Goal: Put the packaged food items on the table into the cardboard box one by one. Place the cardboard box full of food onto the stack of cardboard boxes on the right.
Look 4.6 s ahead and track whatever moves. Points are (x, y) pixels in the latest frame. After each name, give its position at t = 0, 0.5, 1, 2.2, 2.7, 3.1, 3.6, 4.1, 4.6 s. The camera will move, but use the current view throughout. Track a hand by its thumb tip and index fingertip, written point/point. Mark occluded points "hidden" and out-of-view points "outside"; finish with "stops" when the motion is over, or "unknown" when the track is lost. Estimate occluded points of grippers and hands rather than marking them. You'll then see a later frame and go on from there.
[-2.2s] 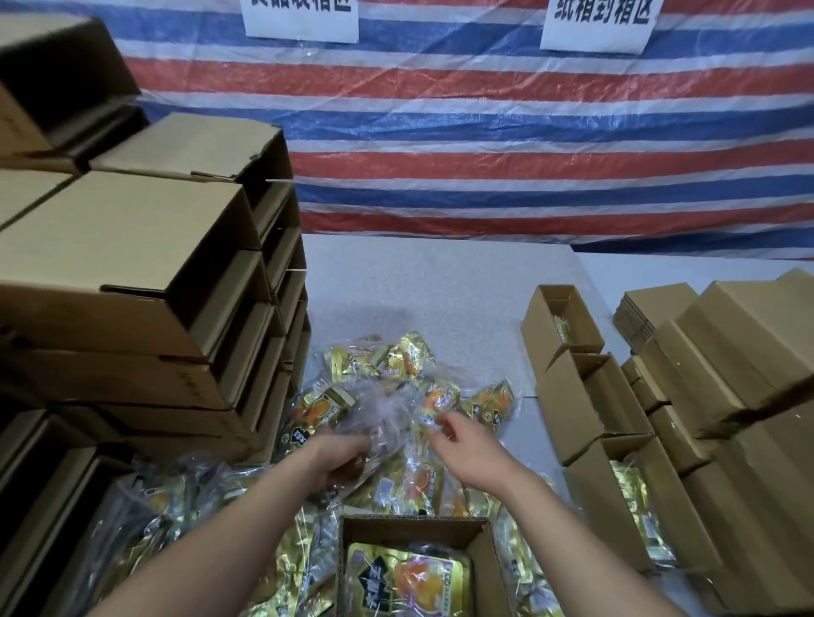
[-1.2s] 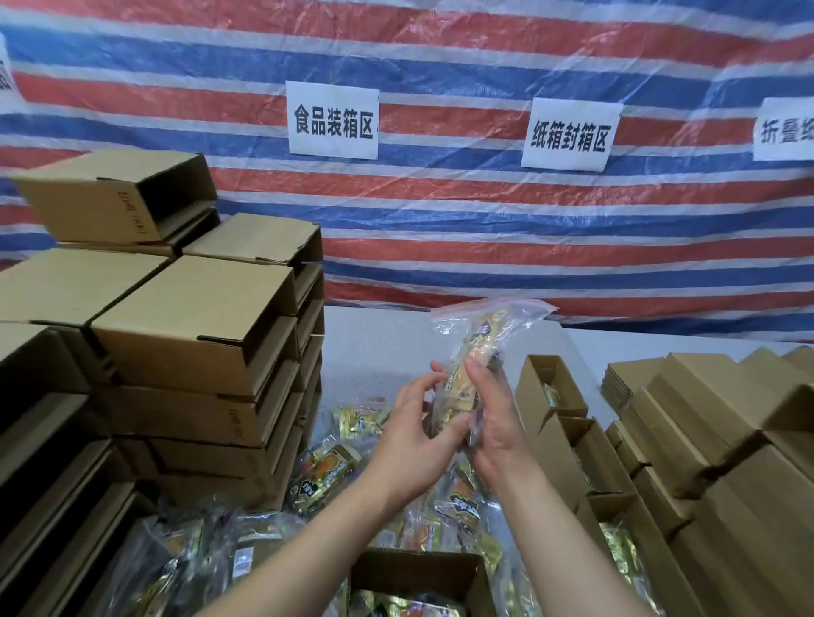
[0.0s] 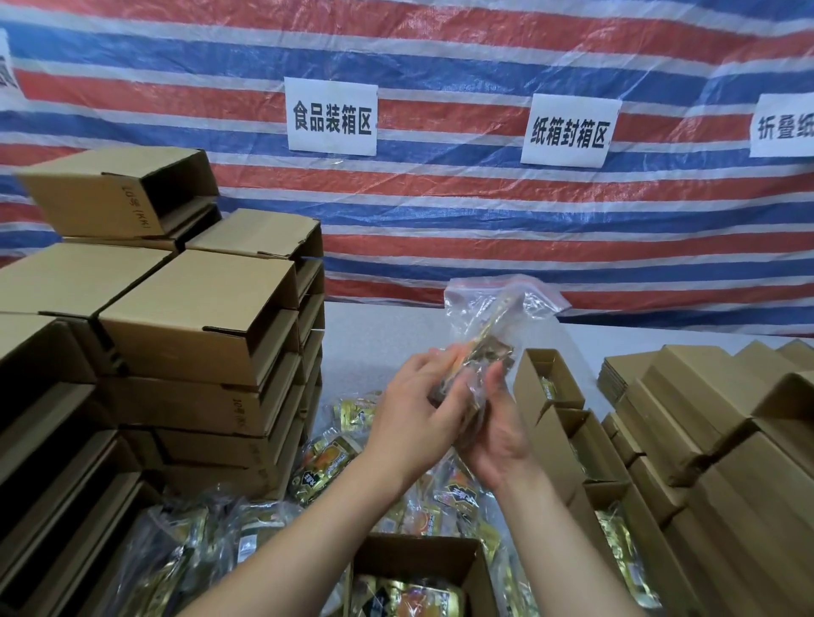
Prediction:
clear bag of gold snack packets: (483, 356) (468, 404) (419, 521) (380, 597) (373, 605) (410, 607) (442, 597) outside outside
small open cardboard box: (417, 580) (417, 580) (417, 580) (404, 607) (409, 609) (415, 612) (445, 607) outside outside
left hand: (470, 376)/(465, 340) (427, 354)/(422, 316) (394, 467)/(405, 440) (357, 535)/(367, 542) (359, 541)/(369, 548) (358, 537)/(368, 546) (400, 516)/(394, 504) (568, 581)/(579, 562) outside
right hand: (483, 357)/(438, 350) (439, 423)/(437, 375) (392, 537)/(386, 466) outside/(376, 590) (374, 598)/outside (425, 502)/(418, 499) (461, 551)/(462, 554) outside outside

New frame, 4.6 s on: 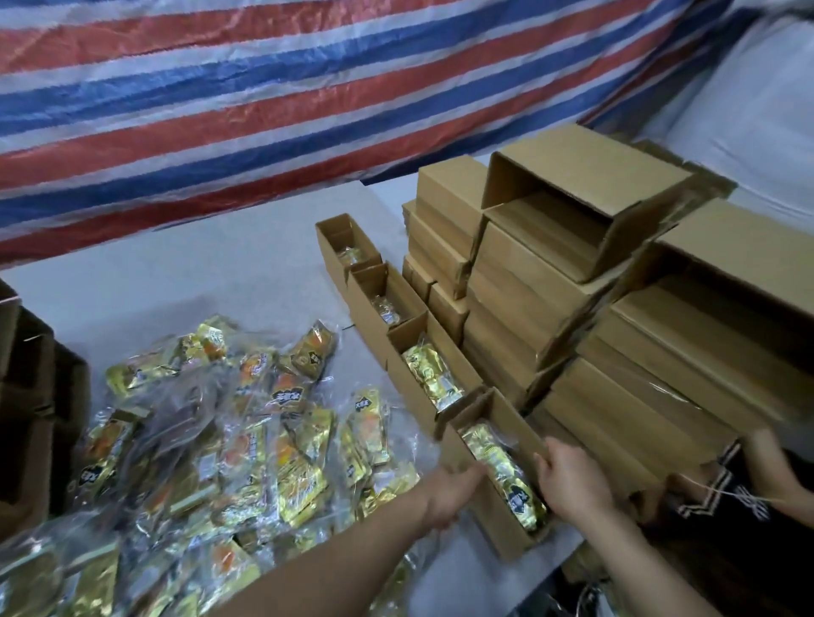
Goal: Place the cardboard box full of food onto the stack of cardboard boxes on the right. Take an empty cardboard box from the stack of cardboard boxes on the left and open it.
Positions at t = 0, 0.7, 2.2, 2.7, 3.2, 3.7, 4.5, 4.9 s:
clear bag of gold snack packets: (502, 473) (494, 455) hidden hidden hidden hidden (469, 437) (469, 437)
small open cardboard box: (500, 475) (490, 456) hidden hidden hidden hidden (489, 421) (489, 421)
small open cardboard box: hidden hidden outside outside hidden outside (203, 546) (203, 540)
left hand: (483, 456)/(464, 473) (476, 440)/(472, 452) outside outside unknown
right hand: (538, 453)/(539, 447) (512, 429)/(524, 418) outside outside outside (60, 186)/(45, 187) (241, 473)/(228, 467) (204, 469)/(215, 457)

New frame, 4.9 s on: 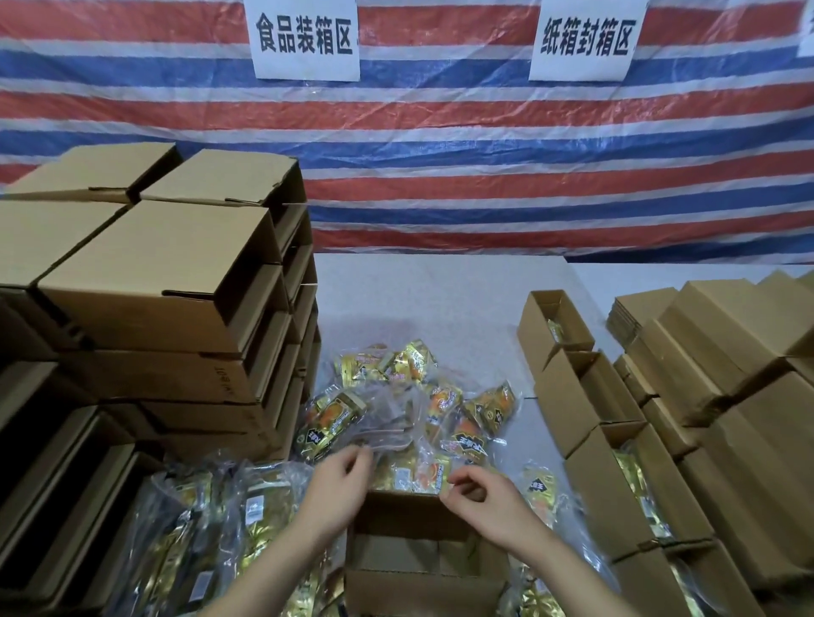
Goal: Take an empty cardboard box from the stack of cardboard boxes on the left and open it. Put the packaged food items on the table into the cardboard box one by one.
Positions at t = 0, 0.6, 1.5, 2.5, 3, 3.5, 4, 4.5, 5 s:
small open cardboard box: (424, 557) (423, 535) (423, 535) (427, 582) (423, 571) (429, 571) (430, 569) (431, 565) (434, 553)
clear bag of gold snack packets: (329, 421) (342, 414) (436, 344) (405, 494) (382, 543) (388, 562) (401, 566) (429, 565) (429, 565)
left hand: (368, 450)/(378, 472) (358, 428)/(337, 397) (457, 337)/(454, 313) (375, 509)/(382, 502) (366, 494)/(377, 507) (364, 501)/(370, 484) (368, 501)/(376, 485) (373, 493)/(376, 475) (420, 394)/(415, 396)
right hand: (437, 492)/(440, 484) (445, 410)/(435, 419) (446, 328)/(442, 327) (395, 532)/(392, 458) (382, 578)/(379, 557) (396, 568)/(408, 579) (397, 546)/(406, 569) (442, 478)/(459, 513) (492, 428)/(499, 462)

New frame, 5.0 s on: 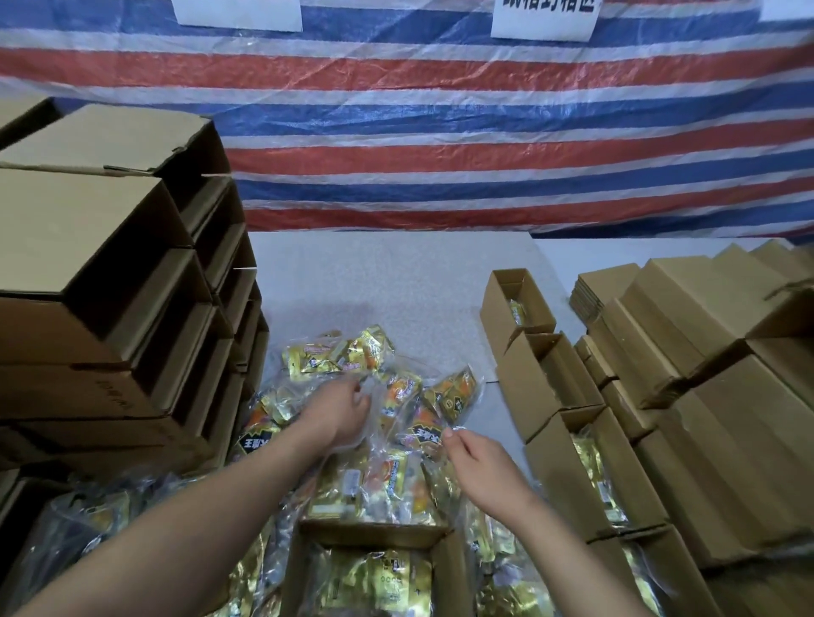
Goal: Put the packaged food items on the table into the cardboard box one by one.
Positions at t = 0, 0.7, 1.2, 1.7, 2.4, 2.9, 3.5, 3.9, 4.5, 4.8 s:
small open cardboard box: (378, 572) hidden hidden hidden (376, 597) (379, 613) (381, 597) stops
clear bag of gold snack packets: (452, 393) (462, 387) (469, 358) (453, 315) (395, 493) (316, 591) (342, 594) (354, 599) (359, 593) (374, 611)
left hand: (369, 391)/(365, 391) (472, 413)/(447, 381) (472, 388)/(448, 371) (467, 364)/(458, 301) (312, 526)/(321, 521) (304, 561)/(324, 563) (318, 533)/(328, 513) (316, 528)/(329, 515) (320, 527)/(328, 506) (314, 521)/(324, 504)
right hand: (444, 428)/(451, 464) (482, 407)/(483, 429) (496, 403)/(490, 410) (441, 300)/(440, 288) (365, 476)/(373, 437) outside/(347, 600) (370, 604)/(355, 582) (359, 594)/outside (368, 582)/(383, 602) (385, 523)/(388, 536)

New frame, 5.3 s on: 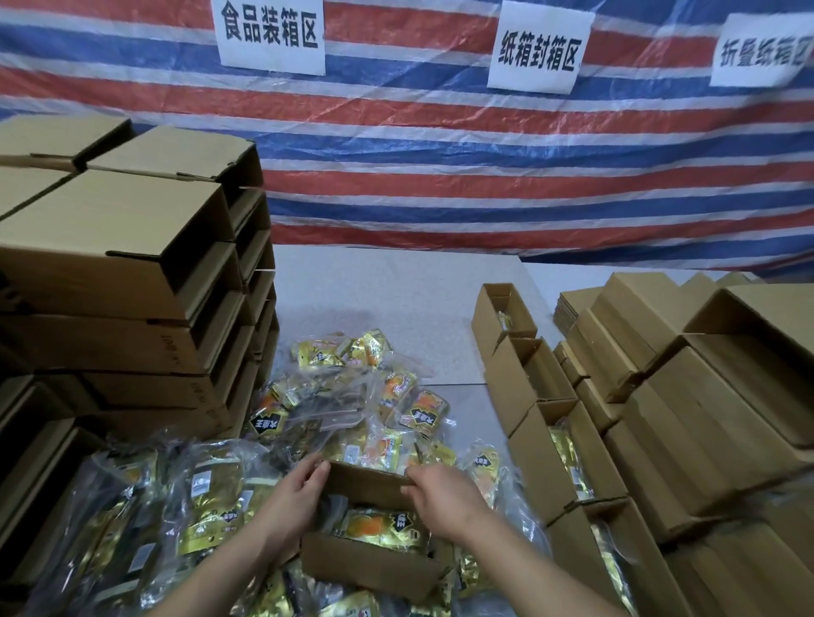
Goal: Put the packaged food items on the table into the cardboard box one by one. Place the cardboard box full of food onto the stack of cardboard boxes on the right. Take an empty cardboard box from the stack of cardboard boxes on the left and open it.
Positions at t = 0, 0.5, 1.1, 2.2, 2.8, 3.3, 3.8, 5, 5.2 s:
small open cardboard box: (378, 530) (455, 359) (528, 281) (521, 276) stops
clear bag of gold snack packets: (382, 527) (460, 364) (530, 272) (521, 267) stops
left hand: (326, 457)/(327, 448) (467, 368)/(438, 358) (524, 279)/(529, 288) (519, 269)/(521, 279) (517, 265)/(510, 277) (522, 257)/(505, 272) (499, 244)/(478, 260) (224, 240)/(235, 244) (161, 213)/(124, 175)
right hand: (403, 483)/(412, 495) (497, 356)/(495, 367) (563, 269)/(555, 274) (554, 262)/(545, 268) (556, 263)/(546, 273) (555, 260)/(550, 267) (560, 248)/(562, 247) (307, 282)/(296, 278) (257, 260)/(251, 222)

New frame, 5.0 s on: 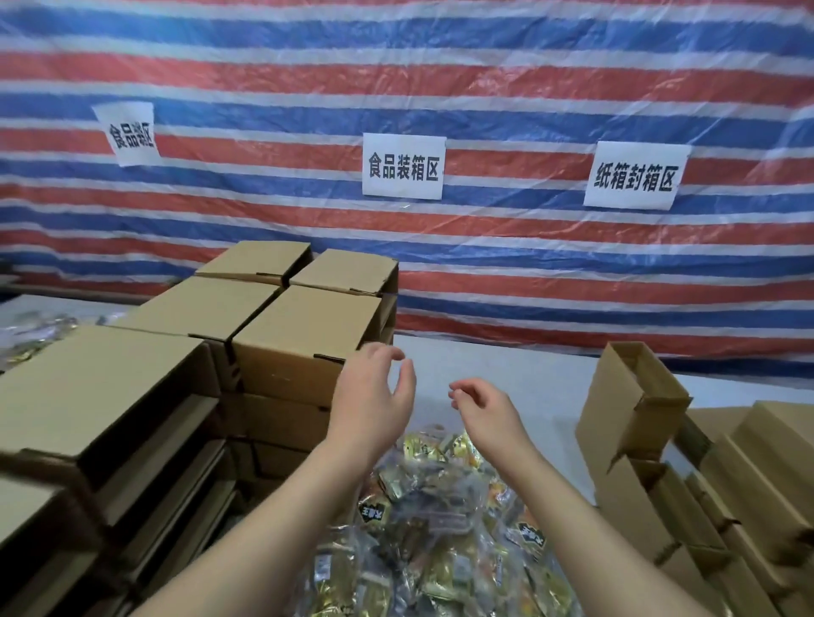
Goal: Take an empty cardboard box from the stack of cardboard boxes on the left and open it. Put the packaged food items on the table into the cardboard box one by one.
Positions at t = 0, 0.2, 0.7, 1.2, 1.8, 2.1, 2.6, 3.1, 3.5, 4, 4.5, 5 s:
small open cardboard box: (309, 341) (309, 341) (309, 344) (444, 355) outside outside outside outside outside stops
clear bag of gold snack packets: hidden hidden hidden hidden outside outside outside outside outside outside outside (605, 578)
left hand: (408, 356)/(409, 356) (361, 330)/(336, 300) (356, 354)/(350, 324) (399, 298)/(427, 290) outside outside (443, 616)/(456, 613) (464, 570)/(458, 590) (576, 543)/(565, 547) outside (605, 583)/(614, 598) (587, 518)/(597, 516)
right hand: (455, 390)/(444, 384) (417, 367)/(412, 335) (397, 352)/(379, 314) (474, 308)/(460, 300) outside outside outside outside/(520, 592) (609, 590)/(602, 609) outside outside (620, 521)/(593, 515)

